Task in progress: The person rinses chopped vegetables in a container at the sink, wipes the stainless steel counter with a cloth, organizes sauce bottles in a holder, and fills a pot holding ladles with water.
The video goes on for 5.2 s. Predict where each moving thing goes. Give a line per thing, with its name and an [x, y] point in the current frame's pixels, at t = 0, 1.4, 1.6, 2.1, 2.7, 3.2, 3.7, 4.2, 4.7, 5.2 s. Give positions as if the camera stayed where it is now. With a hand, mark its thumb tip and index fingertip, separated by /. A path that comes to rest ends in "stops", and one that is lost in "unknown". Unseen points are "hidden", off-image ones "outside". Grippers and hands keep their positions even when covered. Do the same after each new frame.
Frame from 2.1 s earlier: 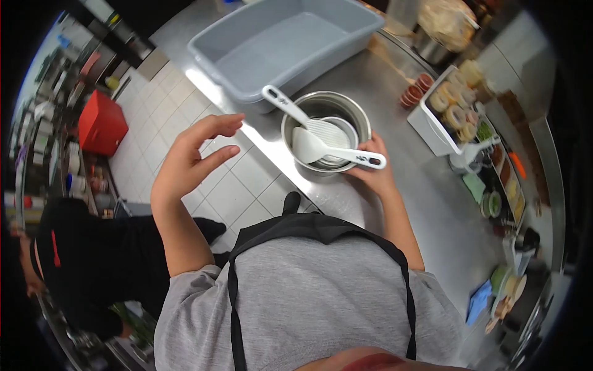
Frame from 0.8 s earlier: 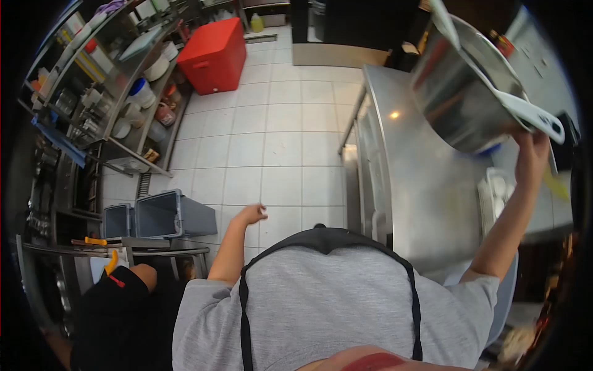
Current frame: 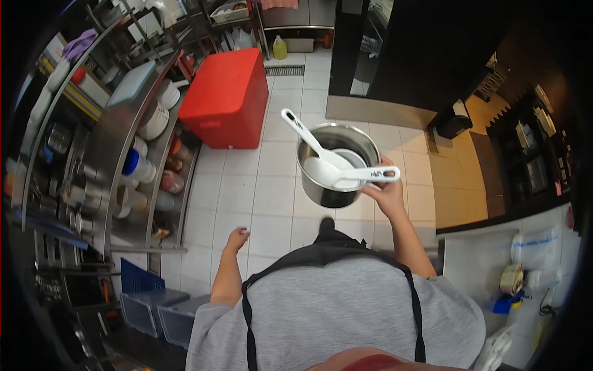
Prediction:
steel pot with white ladles: [337, 163] [292, 1] outside outside stops
left hand: [249, 233]/[246, 229] [298, 2]/outside outside outside outside outside stops
right hand: [357, 189]/[376, 157] [298, 6]/[303, 3] [303, 2]/outside outside outside stops

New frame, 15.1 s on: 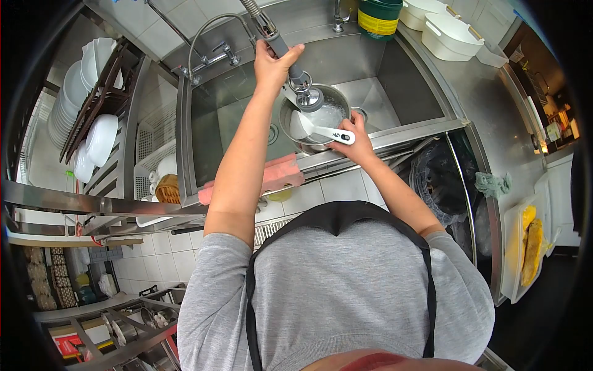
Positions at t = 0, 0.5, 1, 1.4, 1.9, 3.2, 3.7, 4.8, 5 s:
steel pot with white ladles: [315, 117] [315, 117] [315, 118] [315, 117] [315, 117] [321, 116] [316, 115] [341, 104] [380, 138]
gray pre-rinse spray nozzle: [291, 66] [291, 65] [291, 66] [291, 65] [291, 65] [295, 65] [229, 66] [178, 98] [178, 98]
left hand: [303, 46]/[280, 42] [303, 46]/[280, 42] [302, 46]/[280, 42] [303, 46]/[280, 42] [303, 46]/[280, 42] [293, 44]/[270, 36] [227, 46]/[188, 47] [304, 95]/[297, 95] [344, 112]/[340, 110]
right hand: [329, 146]/[340, 131] [329, 146]/[341, 131] [329, 146]/[341, 131] [329, 146]/[341, 131] [328, 146]/[341, 131] [330, 145]/[343, 127] [328, 146]/[339, 131] [352, 144]/[365, 134] [377, 183]/[392, 179]

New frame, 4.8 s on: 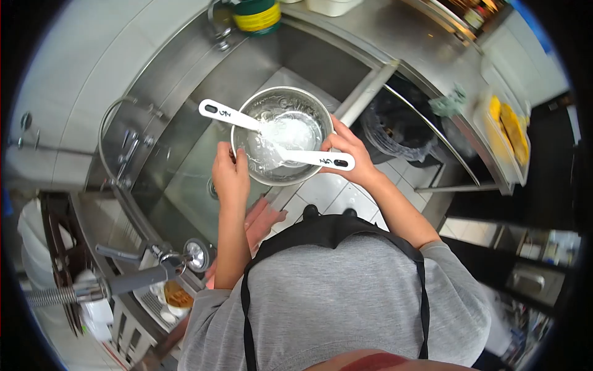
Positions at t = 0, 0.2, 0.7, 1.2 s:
steel pot with white ladles: [283, 136] [342, 149] [459, 283] [466, 342]
left hand: [240, 150]/[234, 154] [292, 146]/[287, 145] [451, 260]/[449, 257] [474, 325]/[475, 320]
right hand: [318, 169]/[325, 152] [363, 192]/[376, 181] [439, 310]/[448, 312] [448, 355]/[451, 359]

